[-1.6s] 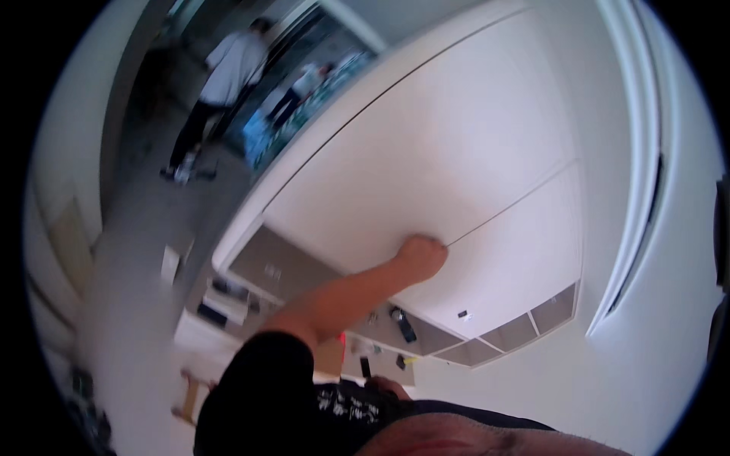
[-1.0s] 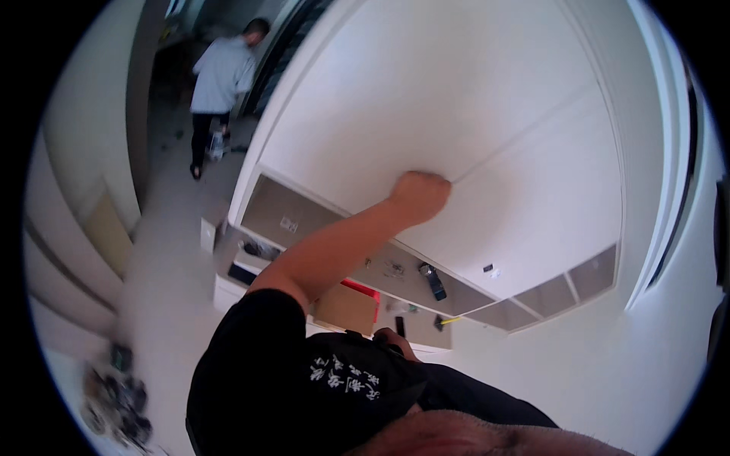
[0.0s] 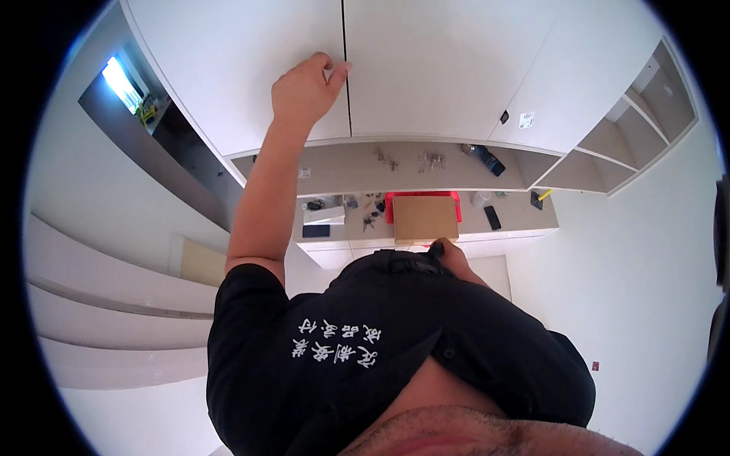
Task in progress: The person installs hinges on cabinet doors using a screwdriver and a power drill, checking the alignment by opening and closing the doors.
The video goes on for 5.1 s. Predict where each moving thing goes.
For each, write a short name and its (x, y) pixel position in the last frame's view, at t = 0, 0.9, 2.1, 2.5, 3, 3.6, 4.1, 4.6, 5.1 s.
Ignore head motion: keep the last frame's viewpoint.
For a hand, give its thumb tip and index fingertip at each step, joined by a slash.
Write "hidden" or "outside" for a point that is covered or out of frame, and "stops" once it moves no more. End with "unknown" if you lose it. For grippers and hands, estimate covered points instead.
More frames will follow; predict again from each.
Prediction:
white cabinet door: (251, 57) (233, 4) (246, 65) (226, 29) (111, 109) (96, 123) stops
blue-handled screwdriver: (437, 249) (435, 252) (435, 256) (436, 235) outside outside stops
left hand: (343, 68)/(328, 72) (349, 68)/(335, 77) (347, 65)/(333, 74) (331, 105)/(314, 116) (241, 251)/(208, 237) (227, 255)/(205, 244) stops
right hand: (429, 257)/(436, 246) (425, 259)/(434, 249) (425, 264)/(433, 253) (434, 242)/(438, 224) outside outside stops

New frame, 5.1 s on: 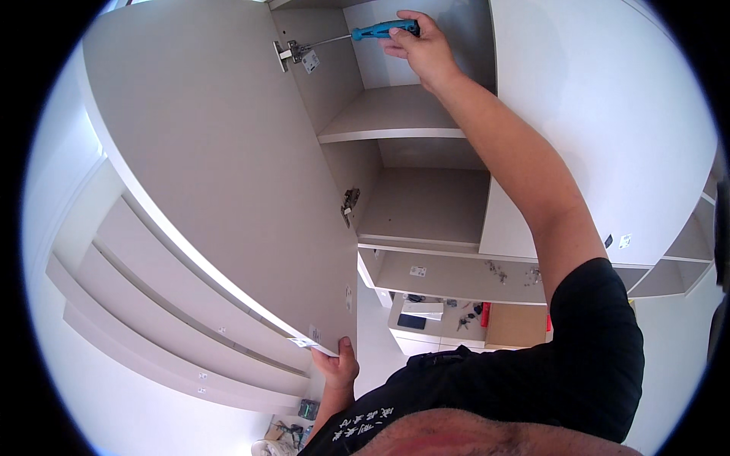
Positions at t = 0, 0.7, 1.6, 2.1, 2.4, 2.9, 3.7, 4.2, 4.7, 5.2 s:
white cabinet door: (224, 169) (226, 168) (245, 161) (240, 161) (246, 161) (257, 153) (363, 112) (361, 96) (361, 97) (371, 97)
blue-handled screwdriver: (367, 32) (370, 27) (359, 108) (345, 34) (361, 101) (339, 14) (545, 297) (530, 342) (514, 346) (515, 343)
left hand: (344, 338)/(325, 323) (346, 338)/(329, 322) (345, 341)/(327, 323) (339, 338)/(324, 324) (337, 340)/(320, 322) (339, 337)/(327, 323) (448, 316)/(434, 272) (475, 266)/(458, 224) (465, 248)/(452, 209) (462, 152)/(452, 111)
right hand: (390, 29)/(397, 20) (377, 21)/(380, 30) (378, 102)/(381, 91) (360, 52)/(371, 41) (367, 83)/(374, 67) (356, 31)/(369, 21) (544, 315)/(545, 311) (534, 357)/(538, 353) (520, 359)/(524, 353) (517, 355)/(522, 351)

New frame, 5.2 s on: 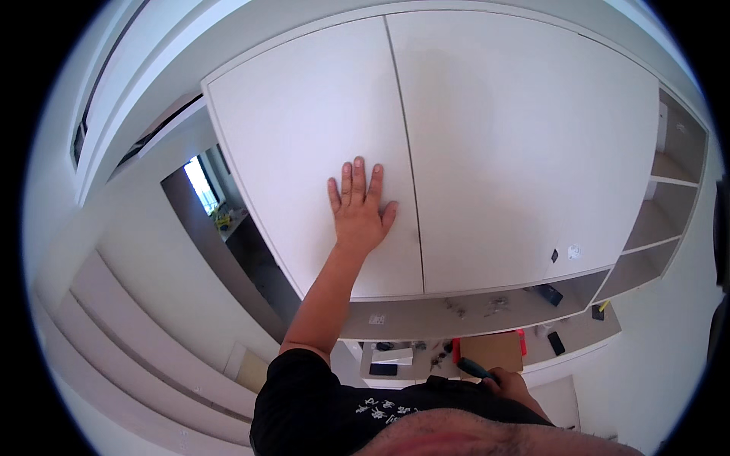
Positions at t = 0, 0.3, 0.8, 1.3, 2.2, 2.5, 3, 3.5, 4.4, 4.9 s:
white cabinet door: (319, 160) (312, 154) (307, 151) (338, 231) stops
blue-handled screwdriver: (479, 370) (473, 370) (475, 371) (474, 391) (473, 402) (474, 403) (468, 403) (471, 414) (463, 402) (460, 401)
left hand: (391, 204)/(376, 169) (391, 200)/(375, 166) (423, 179)/(419, 139) (395, 328)/(397, 316) (411, 419)/(412, 418) (408, 404)/(408, 405) unknown
right hand: (483, 382)/(489, 377) (481, 382)/(486, 377) (484, 381)/(488, 376) (478, 402)/(483, 399) (475, 408)/(478, 405) (476, 409)/(480, 405) (470, 408)/(474, 406) (473, 418)/(478, 415) (464, 409)/(467, 407) (461, 407)/(465, 403)

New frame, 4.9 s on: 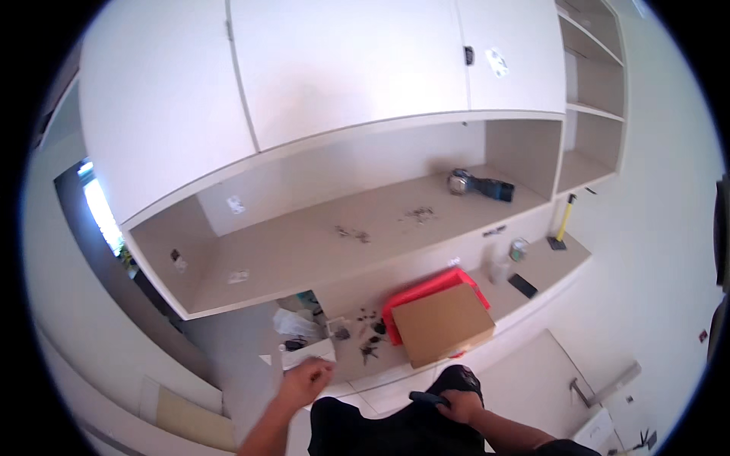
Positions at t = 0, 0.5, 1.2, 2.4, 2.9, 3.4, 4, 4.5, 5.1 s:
blue-handled screwdriver: (431, 399) (440, 339) (430, 358) hidden hidden hidden hidden hidden (459, 316)
left hand: (329, 381)/(330, 373) (348, 435)/(344, 427) (347, 422)/(345, 415) (252, 305)/(237, 297) (252, 305)/(237, 296) (246, 308)/(235, 297) stops
right hand: (436, 407)/(440, 400) (447, 352)/(451, 342) (439, 370)/(437, 355) (441, 386)/(448, 375) (445, 387)/(451, 376) (450, 413)/(452, 405) (449, 412)/(451, 408) (453, 410)/(457, 408) (471, 335)/(474, 322)

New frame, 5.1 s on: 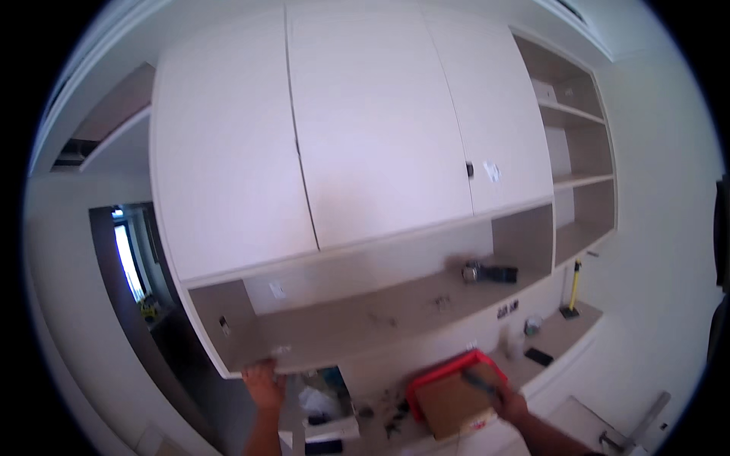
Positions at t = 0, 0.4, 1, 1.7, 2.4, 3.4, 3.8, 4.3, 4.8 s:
white cabinet door: (226, 142) (226, 142) (226, 142) (226, 142) (226, 142) (226, 142) (226, 142) (233, 200) (225, 196)
blue-handled screwdriver: (481, 384) (468, 284) (454, 286) (440, 284) (449, 274) (413, 412) (462, 433) (474, 446) (470, 441)
left hand: (284, 376)/(276, 364) (282, 375)/(274, 363) (288, 374)/(277, 364) (282, 377)/(272, 366) (292, 375)/(280, 364) (298, 188)/(279, 190) (295, 165)/(276, 175) (300, 148)/(284, 164) (277, 135)/(262, 153)
right hand: (493, 398)/(495, 387) (486, 296)/(480, 287) (492, 275)/(492, 265) (451, 288)/(451, 277) (459, 286)/(453, 268) (438, 402)/(423, 395) (475, 435)/(468, 425) (482, 449)/(478, 439) (477, 445)/(474, 434)

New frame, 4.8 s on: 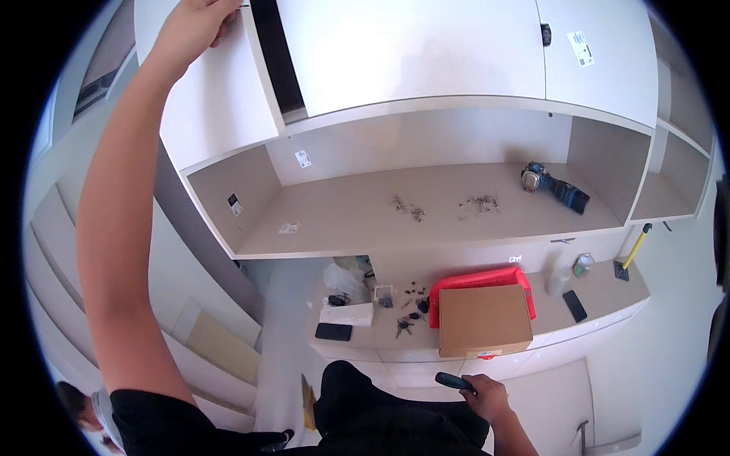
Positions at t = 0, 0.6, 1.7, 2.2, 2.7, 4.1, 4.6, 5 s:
white cabinet door: (211, 74) (115, 136) (98, 145) (110, 139) (123, 134) stops
white cabinet door: (416, 48) (416, 48) (416, 48) (416, 48) (416, 48) outside (639, 16) (641, 18)
blue-handled screwdriver: (459, 383) (432, 312) (402, 260) (475, 208) (350, 301) (377, 34) (432, 23) (432, 27)
left hand: outside/(226, 19) (66, 146)/(62, 134) (85, 242)/(60, 216) unknown
right hand: (462, 393)/(465, 378) (424, 332)/(427, 307) (400, 275)/(394, 242) (487, 218)/(506, 205) (346, 316)/(341, 286) unknown

